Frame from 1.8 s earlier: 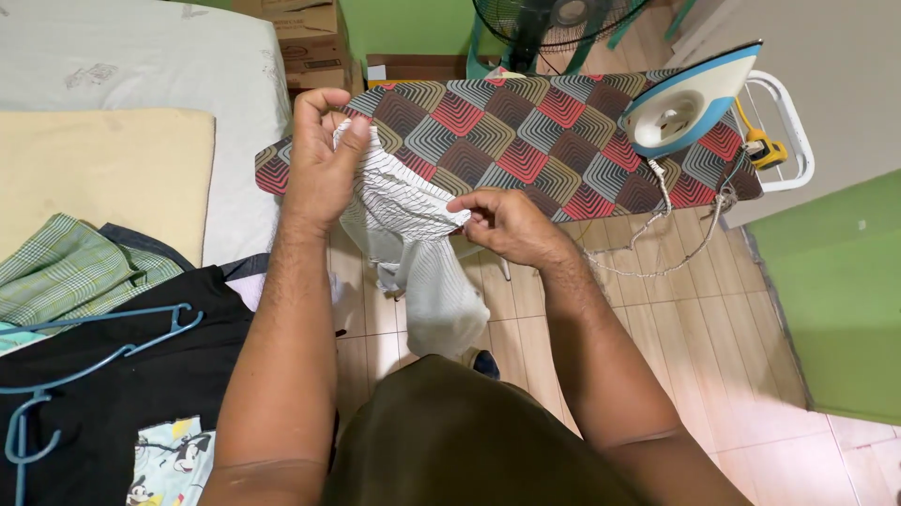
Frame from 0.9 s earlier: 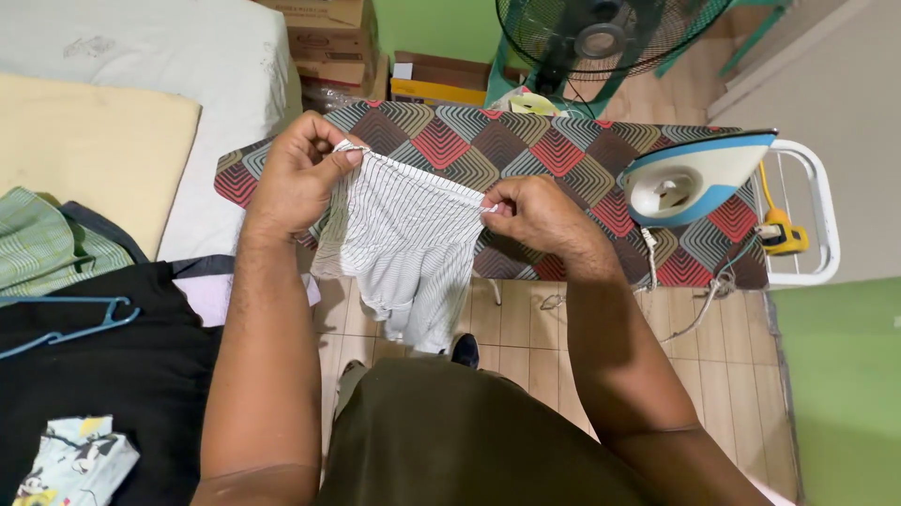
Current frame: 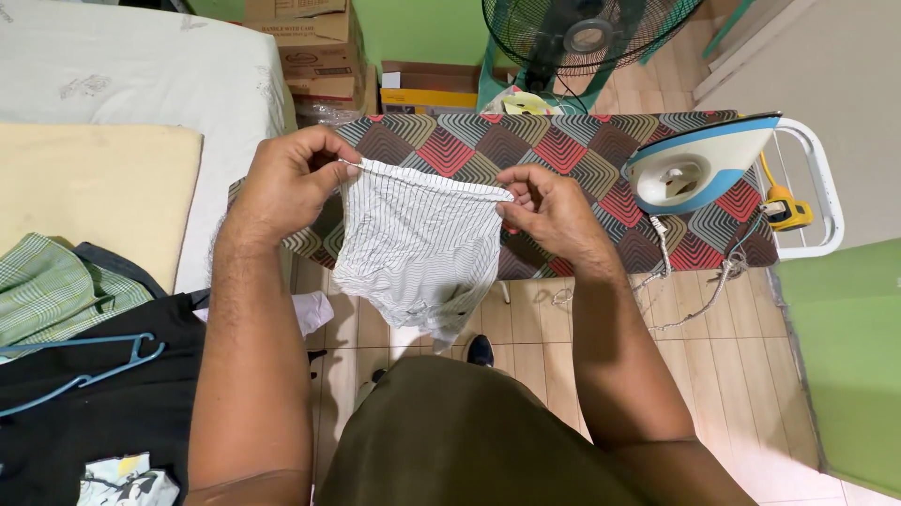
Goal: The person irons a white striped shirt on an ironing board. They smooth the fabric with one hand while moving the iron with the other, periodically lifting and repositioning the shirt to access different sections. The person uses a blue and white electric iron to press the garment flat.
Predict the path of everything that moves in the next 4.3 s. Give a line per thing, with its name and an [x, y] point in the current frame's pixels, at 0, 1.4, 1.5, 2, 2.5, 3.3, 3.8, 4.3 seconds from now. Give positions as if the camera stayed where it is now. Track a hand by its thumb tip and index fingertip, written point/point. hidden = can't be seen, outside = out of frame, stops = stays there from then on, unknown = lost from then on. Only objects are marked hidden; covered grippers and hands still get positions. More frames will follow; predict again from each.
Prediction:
white striped shirt: [420, 250] [415, 244] [413, 246] [319, 255] [367, 236] [436, 222] [437, 221] [423, 222]
left hand: [355, 170]/[354, 162] [351, 139]/[350, 132] [342, 142]/[344, 136] [205, 171]/[207, 164] [332, 125]/[332, 117] [466, 132]/[468, 125] [479, 140]/[467, 142] [506, 202]/[477, 156]
right hand: [498, 208]/[497, 185] [509, 180]/[507, 176] [504, 187]/[503, 183] [391, 230]/[394, 222] [439, 223]/[448, 218] [515, 216]/[516, 210] [517, 222]/[495, 207] [528, 222]/[516, 204]

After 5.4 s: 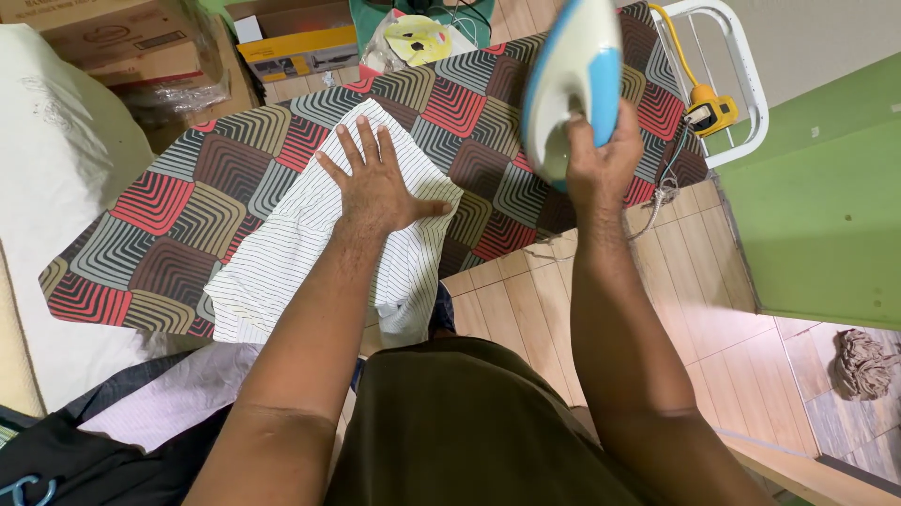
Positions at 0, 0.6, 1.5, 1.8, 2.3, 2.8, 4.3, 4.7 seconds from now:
blue and white electric iron: [573, 87] [516, 198] [522, 219] [504, 207] [465, 191] [443, 193] [429, 182] [424, 180]
left hand: [447, 214]/[376, 128] [448, 212]/[377, 124] [445, 215]/[377, 123] [392, 150]/[360, 116] [360, 138]/[345, 110] [348, 122]/[343, 111] [354, 114]/[349, 118] [336, 104]/[328, 98]
right hand: [576, 115]/[591, 95] [518, 163]/[522, 156] [492, 209]/[497, 183] [475, 205]/[482, 174] [432, 178]/[441, 153] [415, 202]/[412, 174] [401, 175]/[407, 146] [400, 170]/[409, 143]

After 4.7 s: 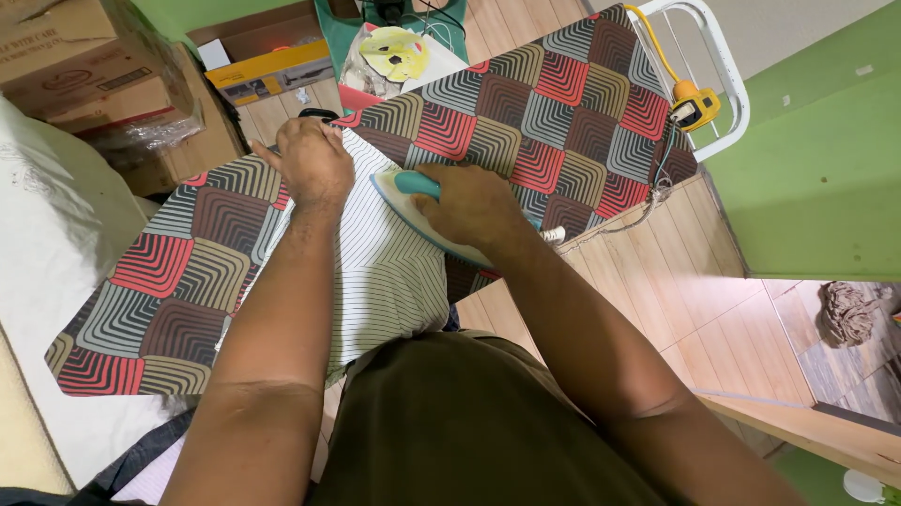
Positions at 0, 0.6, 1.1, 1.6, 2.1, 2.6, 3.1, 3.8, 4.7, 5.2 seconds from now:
white striped shirt: [355, 256] [352, 255] [350, 257] [348, 260] [346, 268] [352, 267] [345, 272] [336, 282] [349, 284] [343, 287]
blue and white electric iron: [442, 212] [427, 198] [405, 180] [404, 175] [418, 197] [415, 192] [416, 205] [388, 183] [422, 165] [396, 161]
left hand: [332, 134]/[322, 129] [330, 132]/[326, 135] [329, 138]/[328, 141] [331, 145]/[328, 142] [322, 158]/[316, 152] [320, 157]/[317, 155] [318, 159]/[315, 157] [346, 223]/[309, 188] [366, 248]/[299, 194] [365, 263]/[288, 205]
right hand: [415, 204]/[418, 173] [396, 178]/[404, 161] [375, 151]/[386, 138] [371, 149]/[386, 129] [389, 175]/[387, 151] [380, 165]/[388, 146] [386, 183]/[388, 156] [353, 162]/[358, 137] [391, 171]/[374, 143] [370, 179]/[348, 154]

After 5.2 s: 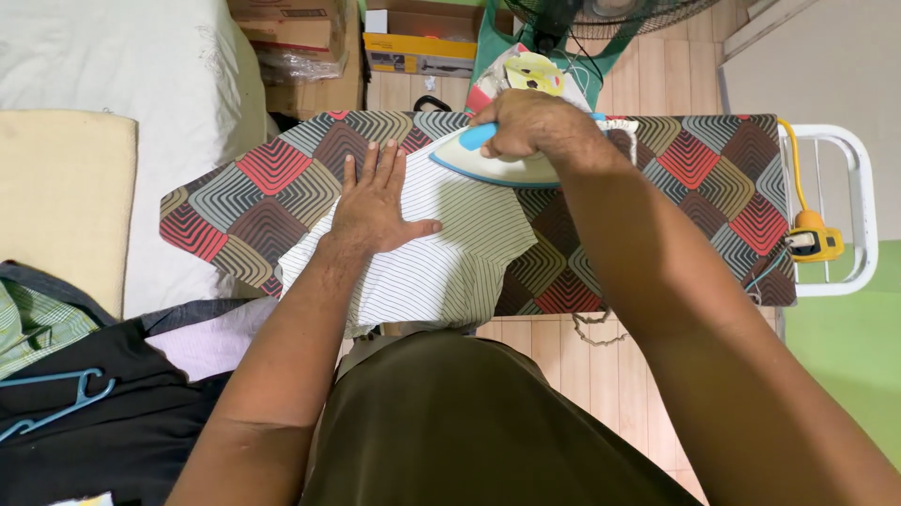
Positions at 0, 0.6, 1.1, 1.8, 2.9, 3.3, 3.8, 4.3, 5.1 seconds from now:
blue and white electric iron: [510, 152] [521, 140] [514, 136] [496, 140] [455, 161] [451, 163] [468, 164] [441, 176] [426, 185]
left hand: [440, 229]/[398, 152] [441, 232]/[395, 152] [437, 235]/[393, 155] [438, 237]/[391, 155] [359, 196]/[345, 195] [361, 184]/[354, 189] [349, 179]/[347, 183] [336, 187]/[337, 186] [334, 183]/[329, 172]
right hand: [482, 158]/[471, 129] [485, 150]/[480, 117] [476, 148]/[470, 116] [454, 156]/[455, 123] [413, 184]/[411, 153] [406, 188]/[406, 158] [424, 184]/[424, 149] [393, 191]/[396, 158] [382, 194]/[393, 163]

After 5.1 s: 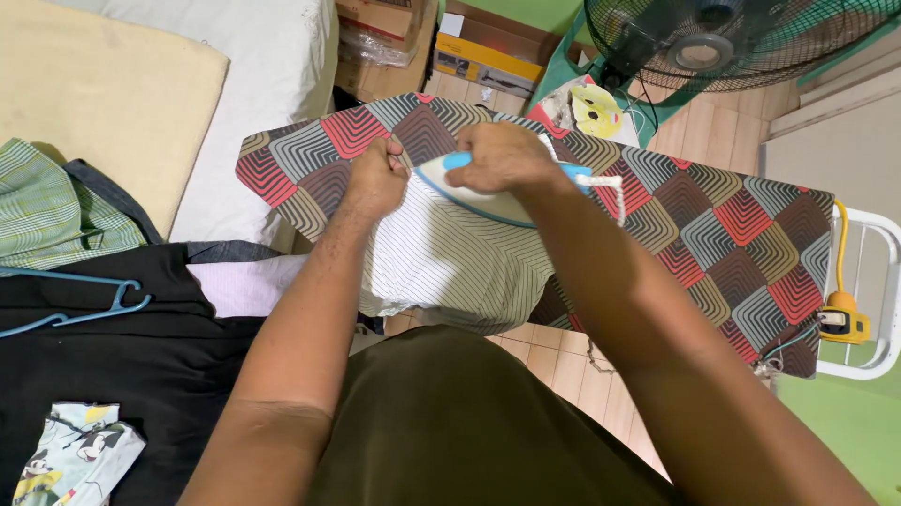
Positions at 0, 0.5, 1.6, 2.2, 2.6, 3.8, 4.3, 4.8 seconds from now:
blue and white electric iron: [496, 186] [494, 203] [489, 205] [481, 202] [505, 189] [486, 182] [518, 223] [481, 200]
left hand: [400, 164]/[396, 153] [396, 172]/[393, 172] [399, 171]/[398, 175] [396, 176]/[395, 180] [416, 168]/[403, 176] [400, 164]/[400, 168] [393, 170]/[392, 174] [393, 173]/[393, 176]
right hand: [454, 183]/[468, 158] [451, 196]/[469, 173] [445, 193]/[455, 171] [436, 188]/[446, 169] [457, 191]/[464, 158] [441, 182]/[441, 165] [475, 224]/[478, 192] [440, 193]/[447, 167]

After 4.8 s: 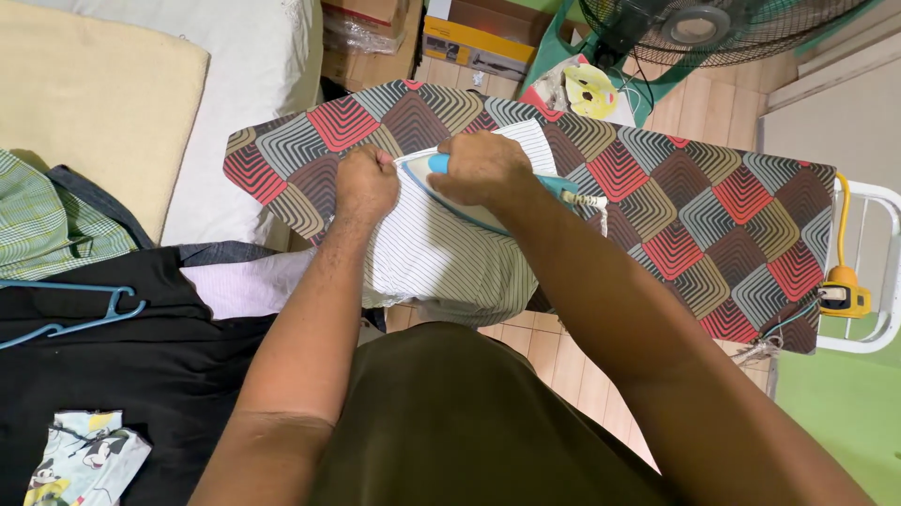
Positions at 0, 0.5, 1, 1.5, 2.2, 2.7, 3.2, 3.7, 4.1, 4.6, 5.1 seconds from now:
white striped shirt: [448, 231] [454, 229] [452, 227] [441, 240] [428, 238] [433, 235] [431, 232] [428, 233] [437, 231] [428, 230] [422, 239]
blue and white electric iron: [479, 188] [506, 209] [519, 212] [480, 199] [468, 201] [492, 210] [503, 214] [473, 200] [517, 207] [486, 207] [464, 197]
right hand: [437, 183]/[443, 155] [457, 208]/[466, 180] [464, 205]/[481, 182] [426, 194]/[450, 169] [411, 201]/[439, 171] [439, 210]/[464, 177] [455, 209]/[478, 177] [420, 197]/[448, 168] [465, 190]/[497, 163] [436, 201]/[462, 169] [411, 188]/[444, 159]

